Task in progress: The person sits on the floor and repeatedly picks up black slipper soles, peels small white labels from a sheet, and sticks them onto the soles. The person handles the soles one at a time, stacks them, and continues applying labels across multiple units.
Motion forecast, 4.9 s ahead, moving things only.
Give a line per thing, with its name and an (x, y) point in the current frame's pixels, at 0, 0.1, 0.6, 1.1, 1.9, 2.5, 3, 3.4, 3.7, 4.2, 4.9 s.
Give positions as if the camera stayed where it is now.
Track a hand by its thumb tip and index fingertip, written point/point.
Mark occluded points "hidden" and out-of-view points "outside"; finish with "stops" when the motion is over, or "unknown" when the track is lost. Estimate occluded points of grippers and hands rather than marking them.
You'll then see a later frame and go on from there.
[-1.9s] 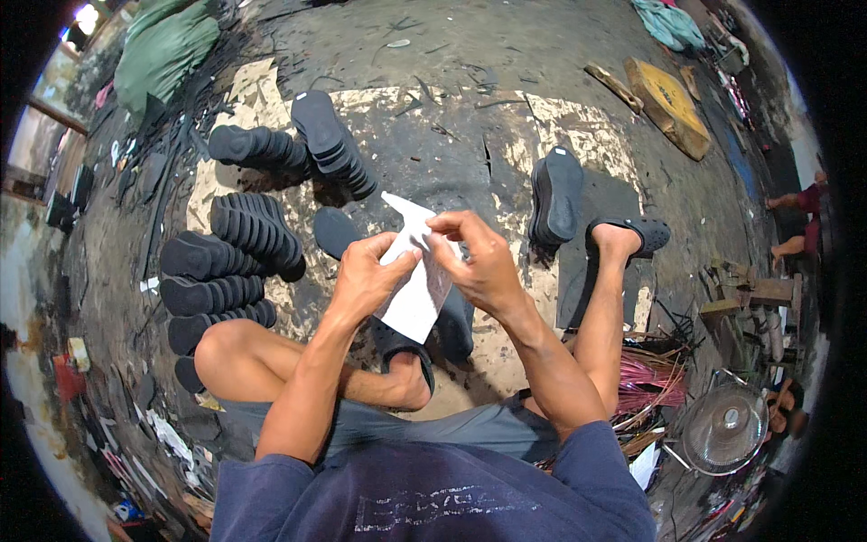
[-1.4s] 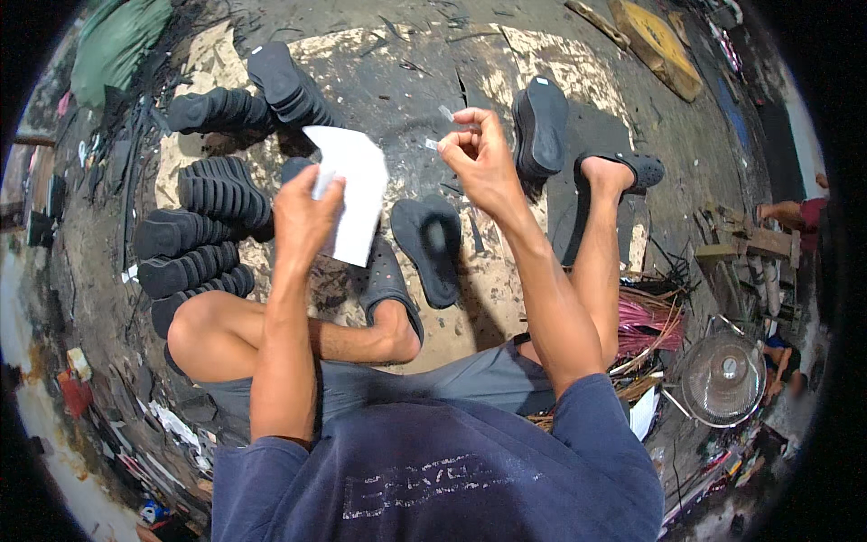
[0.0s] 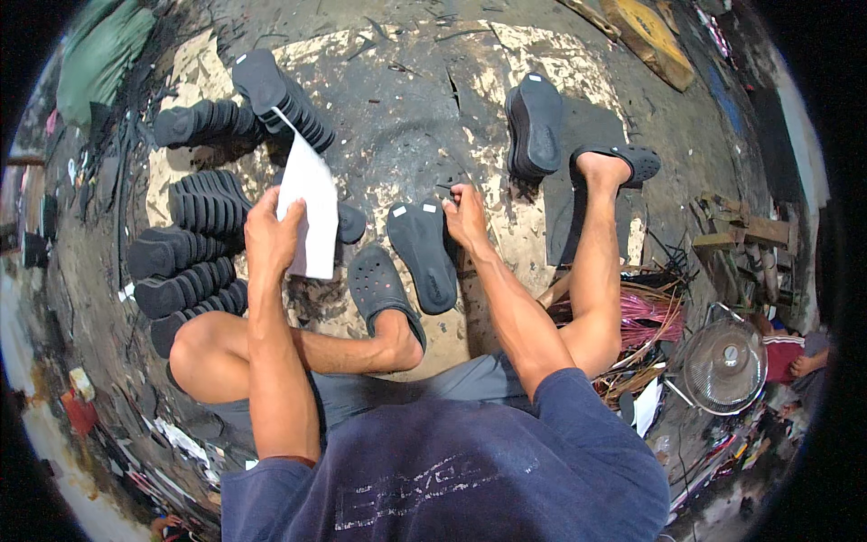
white label sheet: (309, 203) (302, 222) (330, 218) (320, 231) stops
pair of black soles: (424, 253) (422, 255) (440, 187) (540, 126) (506, 54) (503, 43) stops
stack of labelled black soles: (534, 130) (534, 130) (534, 130) (534, 141) (497, 70) (494, 61) stops
stack of black soles: (210, 202) (210, 202) (210, 202) (210, 202) (210, 202) (213, 210) (215, 216) (213, 204) (364, 154) (477, 196) (472, 192)
black slipper sole: (344, 222) (344, 222) (344, 222) (344, 222) (344, 222) (344, 222) (344, 222) (344, 222) (344, 222) (344, 222) (241, 163)
left hand: (298, 201)/(290, 192) (296, 221)/(281, 204) (382, 181)/(373, 153) (538, 110)/(506, 107) (505, 50)/(488, 55) (343, 9)/(326, 24) (201, 198)/(174, 200) (191, 208)/(172, 201) (332, 176)/(309, 132) (408, 165)/(404, 178) (273, 136)/(266, 119)
right hand: (440, 199)/(451, 191) (424, 225)/(451, 203) (442, 211)/(461, 181) (546, 119)/(541, 121) (505, 39)/(502, 47) (528, 41)/(536, 36) (250, 196)/(250, 209) (245, 224)/(254, 202) (418, 249)/(427, 194) (453, 193)/(520, 171) (439, 186)/(491, 150)

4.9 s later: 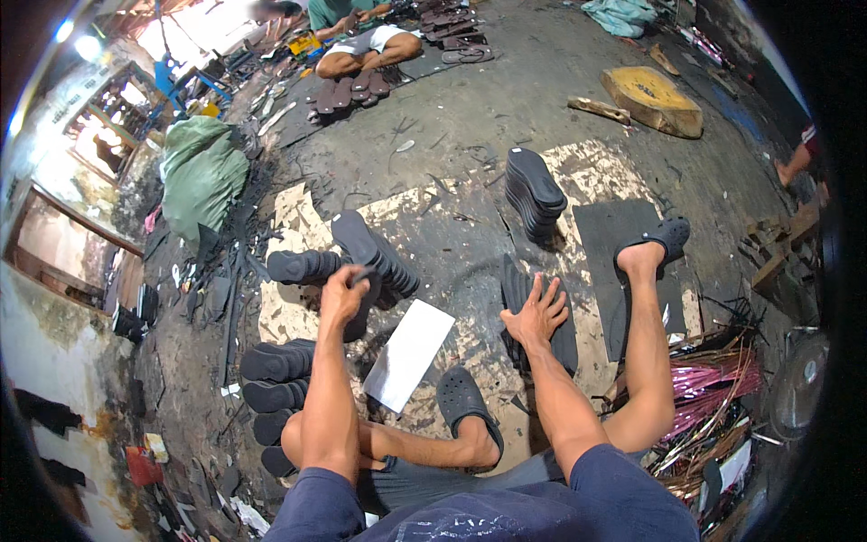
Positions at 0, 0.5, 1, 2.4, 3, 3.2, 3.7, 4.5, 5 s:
stack of black soles: (538, 314) (532, 321) (546, 285) (549, 287) (564, 284) (573, 278) (590, 274) (539, 295) (536, 322)
black slipper sole: (362, 301) (501, 316) (499, 279) (502, 291) (510, 292) (511, 288) (509, 289) (492, 300) (495, 321)
left hand: (376, 279)/(370, 265) (508, 290)/(486, 289) (532, 320)/(500, 277) (527, 319)/(494, 279) (532, 317)/(505, 280) (538, 316)/(507, 283) (544, 310)/(513, 289) (513, 319)/(491, 293) (519, 326)/(488, 299)
right hand: (512, 314)/(550, 275) (527, 313)/(572, 280) (544, 320)/(580, 282) (555, 317)/(572, 291) (555, 305)/(587, 271) (567, 294)/(593, 266) (591, 294)/(602, 272) (543, 309)/(563, 283) (536, 327)/(555, 300)

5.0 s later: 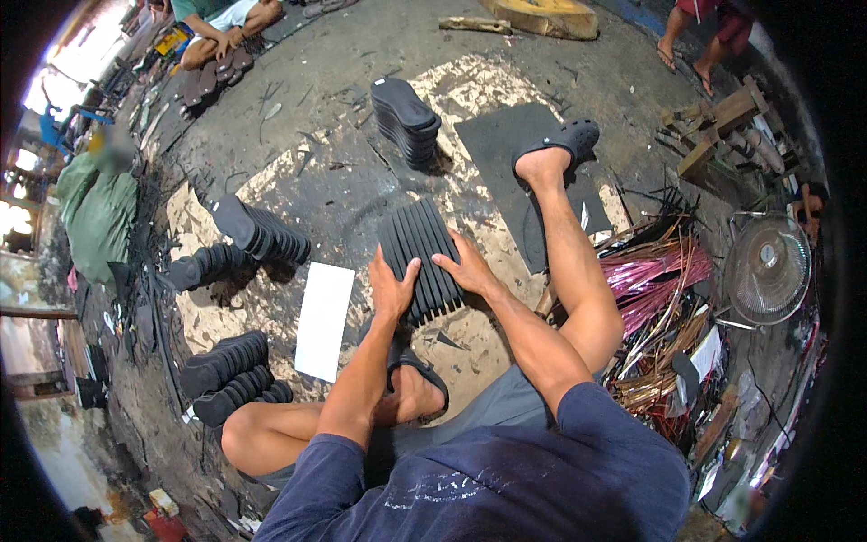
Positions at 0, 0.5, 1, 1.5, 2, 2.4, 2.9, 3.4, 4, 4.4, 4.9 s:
white label sheet: (324, 321) (324, 321) (324, 321) (324, 321) (319, 316) (305, 287) (265, 312) (333, 258) (362, 282) (350, 291) (369, 318)
stack of black soles: (420, 259) (399, 230) (432, 277) (437, 309) (389, 317) stops
left hand: (416, 264)/(376, 246) (408, 263)/(364, 248) (408, 249)/(397, 241) (391, 261)/(366, 249) (321, 307)/(296, 307) (321, 263)/(315, 252) (278, 248)/(314, 240) (322, 252)/(339, 243) (375, 266)/(384, 256) (379, 273)/(379, 256) (439, 293)/(444, 280)
right hand: (435, 260)/(449, 227) (427, 250)/(443, 221) (452, 260)/(450, 257) (428, 253)/(425, 258) (465, 223)/(458, 223) (432, 200)/(433, 183) (472, 160)/(470, 149) (489, 167)/(490, 153) (410, 259)/(410, 247) (398, 251)/(397, 239) (424, 225)/(409, 233)

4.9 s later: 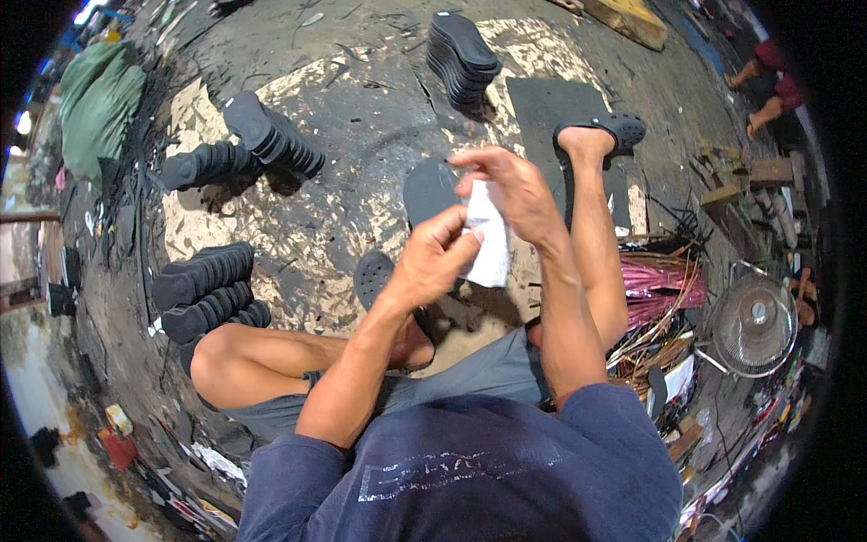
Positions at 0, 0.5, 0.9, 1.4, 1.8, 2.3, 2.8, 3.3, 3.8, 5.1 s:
white label sheet: (485, 237) (491, 220) (484, 204) (494, 232) (443, 238) (419, 259) (469, 269) (465, 270) (461, 266) (400, 241)
pair of black soles: hidden hidden hidden hidden hidden hidden (432, 194) (432, 194) (428, 200) (503, 192)
small white label: hidden hidden hidden hidden hidden hidden (454, 150) (426, 178) (426, 178) hidden
small white label: hidden hidden hidden hidden hidden (408, 169) (466, 118) (452, 144) hidden (494, 172)
left hand: (475, 236)/(481, 224) (444, 221)/(452, 210) (404, 207)/(409, 188) (436, 236)/(427, 191) (427, 223)/(426, 207) (425, 218)/(424, 217) (469, 254)/(458, 251) (469, 272)/(460, 269) (461, 264)/(453, 259) (419, 228)/(418, 223)
right hand: (486, 159)/(461, 164) (475, 175)/(468, 171) (487, 173)/(479, 163) (478, 192)/(462, 183) (433, 207)/(433, 194) (438, 208)/(431, 175) (457, 151)/(470, 129) (449, 157)/(459, 149) (441, 163)/(445, 156) (425, 223)/(426, 211)

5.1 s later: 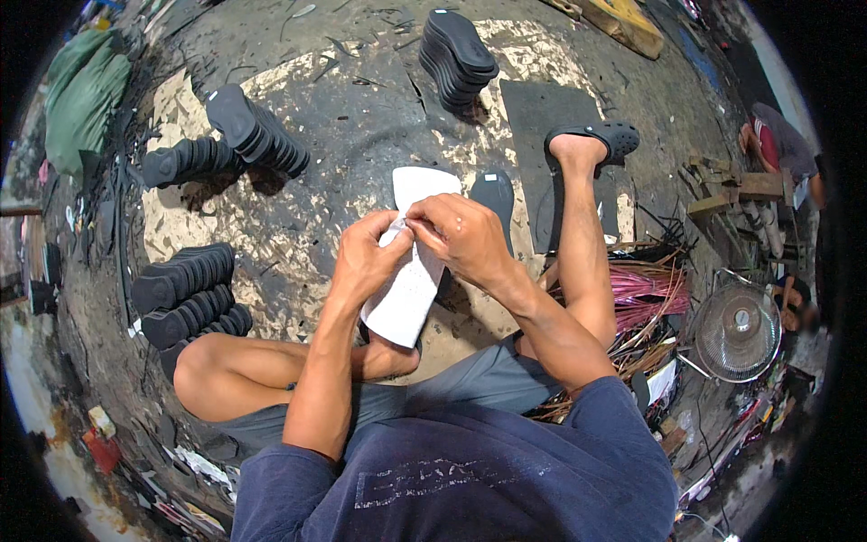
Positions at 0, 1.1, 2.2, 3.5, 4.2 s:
white label sheet: (410, 264) (458, 269) (443, 249) (403, 264) (455, 261)
pair of black soles: hidden (419, 199) (502, 222) (500, 197) (500, 197)
small white label: hidden (421, 173) (502, 174) stops
left hand: (409, 230)/(408, 225) (458, 263)/(446, 259) (425, 237)/(424, 233) (412, 229)/(413, 231) (455, 262)/(446, 256)
right hand: (417, 226)/(419, 214) (435, 161)/(452, 137) (509, 182)/(520, 159) (426, 213)/(422, 192) (421, 167)/(436, 148)

